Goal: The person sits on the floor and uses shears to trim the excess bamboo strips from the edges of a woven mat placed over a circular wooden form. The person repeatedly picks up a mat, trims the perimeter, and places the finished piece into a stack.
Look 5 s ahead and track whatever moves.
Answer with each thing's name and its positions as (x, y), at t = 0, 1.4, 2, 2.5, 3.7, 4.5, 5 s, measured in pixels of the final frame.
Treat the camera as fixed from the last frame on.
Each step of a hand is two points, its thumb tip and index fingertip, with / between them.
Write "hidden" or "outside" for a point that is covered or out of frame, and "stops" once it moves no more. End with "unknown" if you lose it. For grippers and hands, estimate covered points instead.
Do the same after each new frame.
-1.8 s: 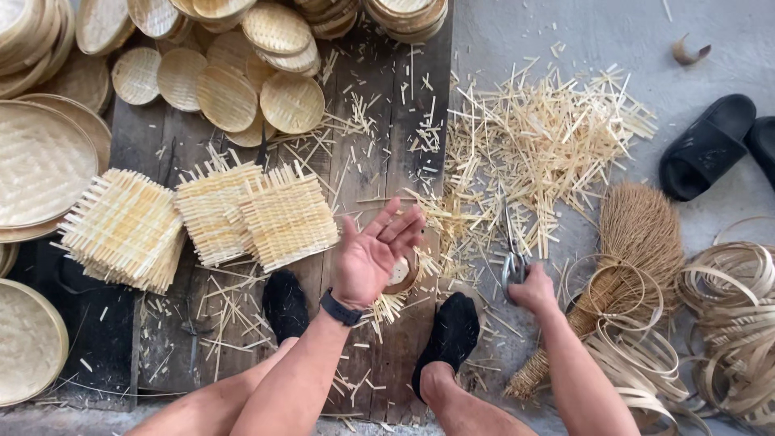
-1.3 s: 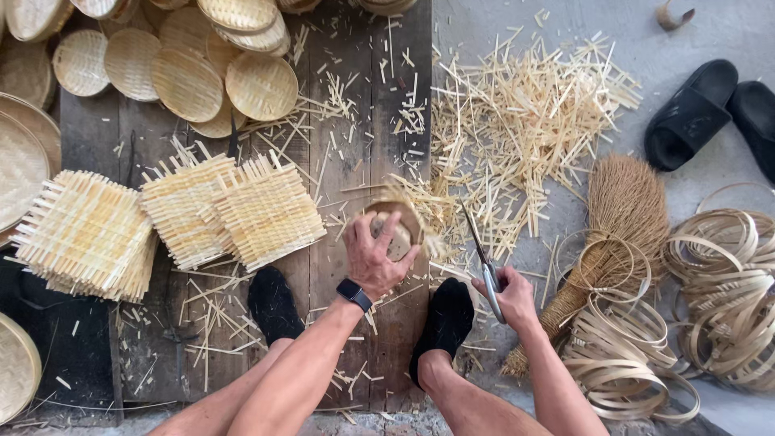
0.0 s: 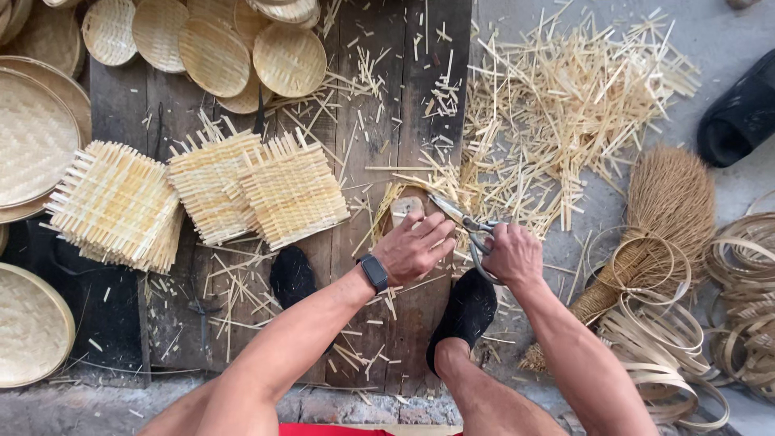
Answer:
metal shears: (470, 225) (470, 225) (483, 233) (491, 235) (474, 231) (472, 228) (522, 216)
round wooden form with block handle: (409, 212) (424, 224) (421, 223) (420, 223) (426, 234) stops
small round woven bamboo tray: (406, 208) (422, 217) (419, 218) (417, 220) (422, 231) stops
left hand: (434, 256)/(449, 235) (412, 233)/(433, 204) (426, 247)/(426, 210) (427, 250)/(416, 204) (415, 251)/(436, 223) (425, 256)/(436, 242) (423, 224)/(414, 204)
right hand: (489, 244)/(503, 238) (484, 244)/(505, 236) (501, 245)/(511, 234) (488, 252)/(518, 236) (495, 245)/(505, 234) (483, 248)/(505, 234) (516, 245)/(545, 235)

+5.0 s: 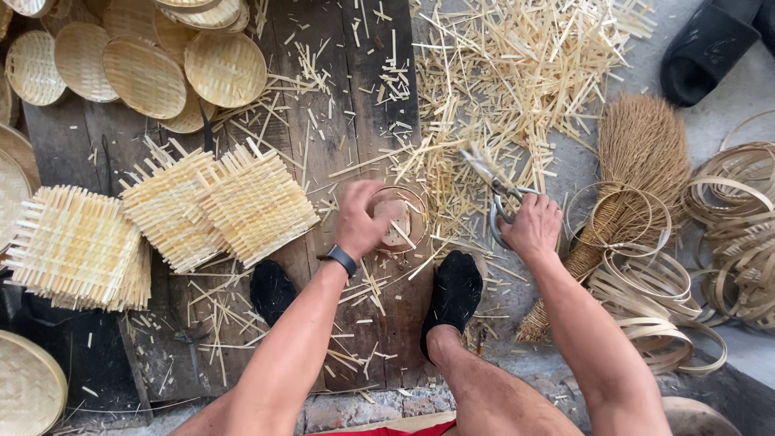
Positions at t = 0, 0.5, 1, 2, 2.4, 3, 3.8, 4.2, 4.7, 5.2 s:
round wooden form with block handle: (397, 222) (403, 238) (402, 225) (414, 269) (425, 272) (374, 261) (365, 266) (370, 279) (370, 279) hidden
small round woven bamboo tray: (397, 219) (406, 228) (403, 228) (395, 237) (132, 5) hidden hidden hidden hidden hidden
woven bamboo mat: (257, 206) (257, 206) (257, 206) (257, 206) (257, 206) (257, 206) (226, 181) (306, 196) (382, 217) (397, 222)
woven bamboo mat: hidden hidden hidden hidden hidden hidden hidden (332, 228) (305, 199) (296, 160)
left hand: (397, 214)/(386, 193) (399, 204)/(396, 199) (378, 235)/(387, 235) (380, 219)/(385, 213) (130, 98)/(173, 108) (359, 233)/(348, 219) (238, 212)/(244, 218) (289, 222)/(294, 224) (357, 252)/(361, 242) (324, 205)/(312, 188)
right hand: (498, 219)/(525, 203) (427, 220)/(429, 220) (425, 234)/(424, 239) (416, 258)/(424, 241) (447, 254)/(441, 241) (414, 238)/(409, 224) (435, 231)/(432, 222) (445, 222)/(437, 222) (448, 220)/(431, 222) (449, 231)/(447, 230)

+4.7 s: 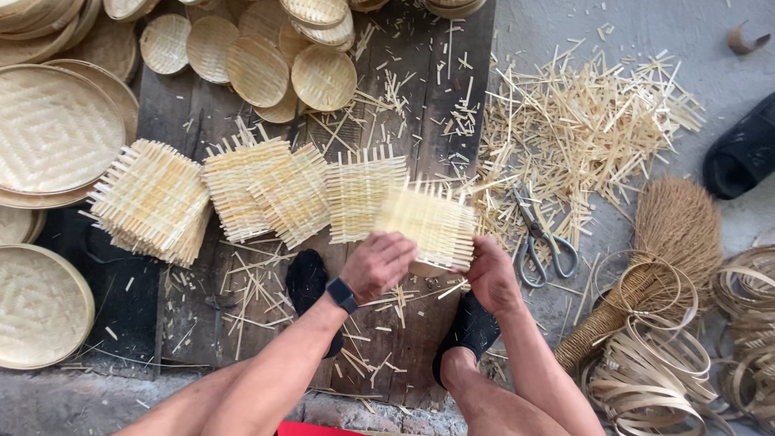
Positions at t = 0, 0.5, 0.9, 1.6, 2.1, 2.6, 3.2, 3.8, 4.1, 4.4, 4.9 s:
woven bamboo mat: (426, 226) (433, 240) (434, 234) (421, 227) (456, 239) stops
woven bamboo mat: (364, 196) (361, 164) (382, 169) stops
thin bamboo ring: hidden hidden (660, 278) (660, 278) (680, 277) (514, 326) (469, 332) (474, 259) (468, 278) (468, 267) (449, 238)
left hand: (398, 252)/(404, 243) (371, 211)/(364, 194) (402, 234)/(396, 232) (391, 233)/(384, 226) (422, 221)/(410, 204) (475, 261)/(485, 261) (443, 222)/(446, 275) (430, 207)/(450, 227) (448, 221)/(447, 238) (447, 215)/(432, 231) (419, 216)/(417, 217)
right hand: (484, 243)/(468, 242) (479, 258)/(477, 256) (463, 246)/(467, 237) (540, 238)/(551, 233) (628, 293)/(632, 289) (527, 295)/(549, 278) (456, 290)/(461, 279) (520, 240)/(503, 238) (511, 233)/(495, 255) (501, 226)/(514, 264) (481, 242)/(483, 241)

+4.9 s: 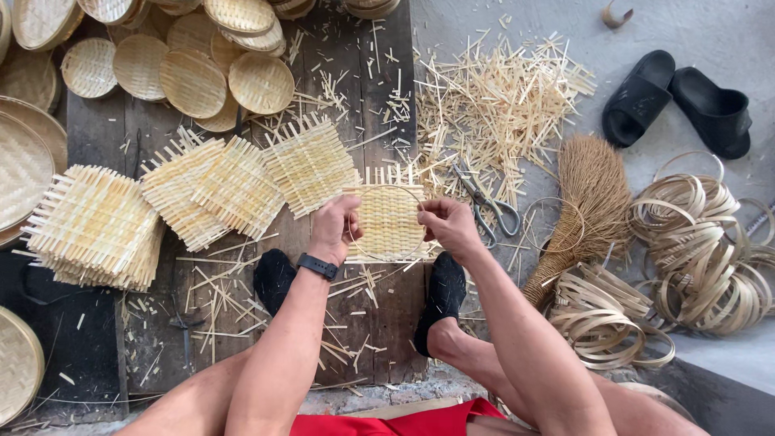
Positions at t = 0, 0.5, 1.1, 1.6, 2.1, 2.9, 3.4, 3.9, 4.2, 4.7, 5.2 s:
metal shears: (482, 201) (482, 201) (482, 201) (482, 201) (482, 201) (482, 201) (482, 201) (482, 201) (482, 201) (467, 207) (470, 209)
round wooden form with block handle: hidden hidden hidden hidden hidden hidden (457, 283) (457, 283) (381, 216) (381, 217) (379, 209)
woven bamboo mat: (387, 220) (387, 220) (387, 220) (387, 220) (392, 217) (374, 226) (393, 227) (386, 234) (383, 227) (385, 210) (378, 203)
thin bamboo ring: (387, 216) (382, 225) (384, 222) (384, 222) (392, 228) (382, 234) (392, 227) (382, 229) hidden hidden hidden
left hand: (355, 201)/(354, 202) (355, 223)/(349, 218) (353, 223)/(346, 220) (354, 222)/(348, 219) (389, 202)/(389, 197) (383, 199)/(376, 203) (400, 185)/(383, 200) (394, 208)/(380, 202) (365, 241)/(368, 237) (394, 232)/(378, 199) (391, 233)/(366, 195)
right hand: (418, 214)/(419, 213) (411, 218)/(416, 211) (411, 215)/(416, 210) (411, 216)/(417, 211) (385, 255)/(384, 270) (401, 210)/(409, 225) (566, 175)/(570, 177) (593, 279)/(585, 272) (492, 250)/(489, 255) (472, 240)/(487, 223) (453, 234)/(458, 236)

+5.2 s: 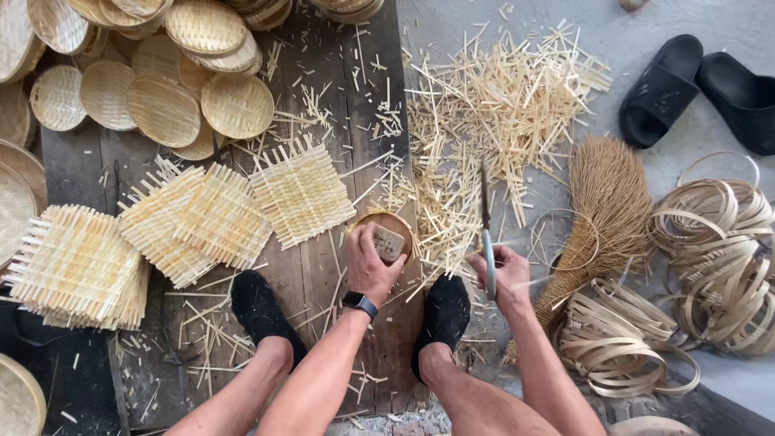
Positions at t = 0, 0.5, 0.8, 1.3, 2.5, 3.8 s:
metal shears: (487, 236) (445, 261) (435, 241) (436, 234) (450, 237) (443, 234)
left hand: (402, 256)/(374, 218) (392, 261)/(377, 222) (403, 259)/(388, 220) (401, 260)/(391, 221) (382, 264)/(391, 235) (393, 265)/(384, 225)
right hand: (469, 259)/(475, 259) (436, 280)/(451, 288) (447, 261)/(469, 244) (450, 247)/(469, 235) (465, 248)/(479, 237) (463, 242)/(472, 239)

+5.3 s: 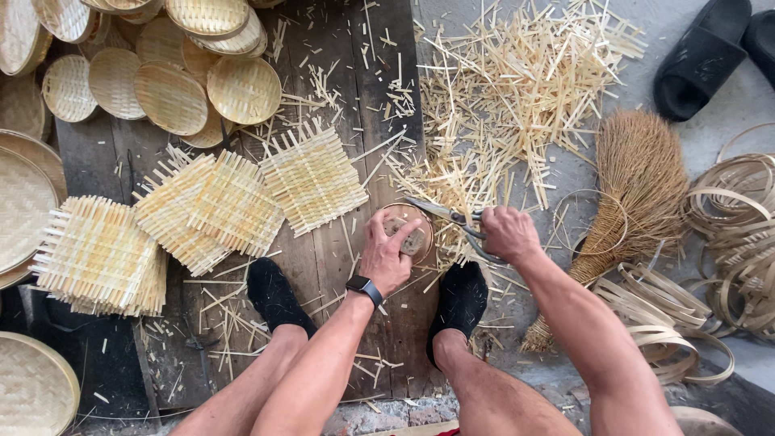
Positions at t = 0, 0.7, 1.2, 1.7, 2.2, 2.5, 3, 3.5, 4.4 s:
metal shears: (459, 219) (467, 209) (492, 200) stops
round wooden form with block handle: (403, 231) (398, 229) (407, 248) (399, 239) (390, 204) (393, 203) (404, 218) (425, 204) (397, 205)
woven bamboo mat: (402, 231) (396, 230) (407, 237) (400, 242) (394, 202) (388, 192) (398, 204) (337, 169) outside
left hand: (404, 254)/(417, 220) (406, 253)/(413, 222) (395, 217)/(394, 209) (376, 216)/(380, 213) (366, 224)/(370, 219) (366, 208)/(370, 204) (395, 207)/(396, 184) (293, 144)/(309, 148) (319, 184)/(312, 151)
right hand: (485, 226)/(492, 221) (484, 220)/(496, 222) (436, 235)/(439, 217) (424, 235)/(422, 241) (413, 208)/(413, 213) (422, 200)/(416, 211) (403, 221)/(416, 209) (442, 205)/(428, 200) (418, 212)/(413, 201)

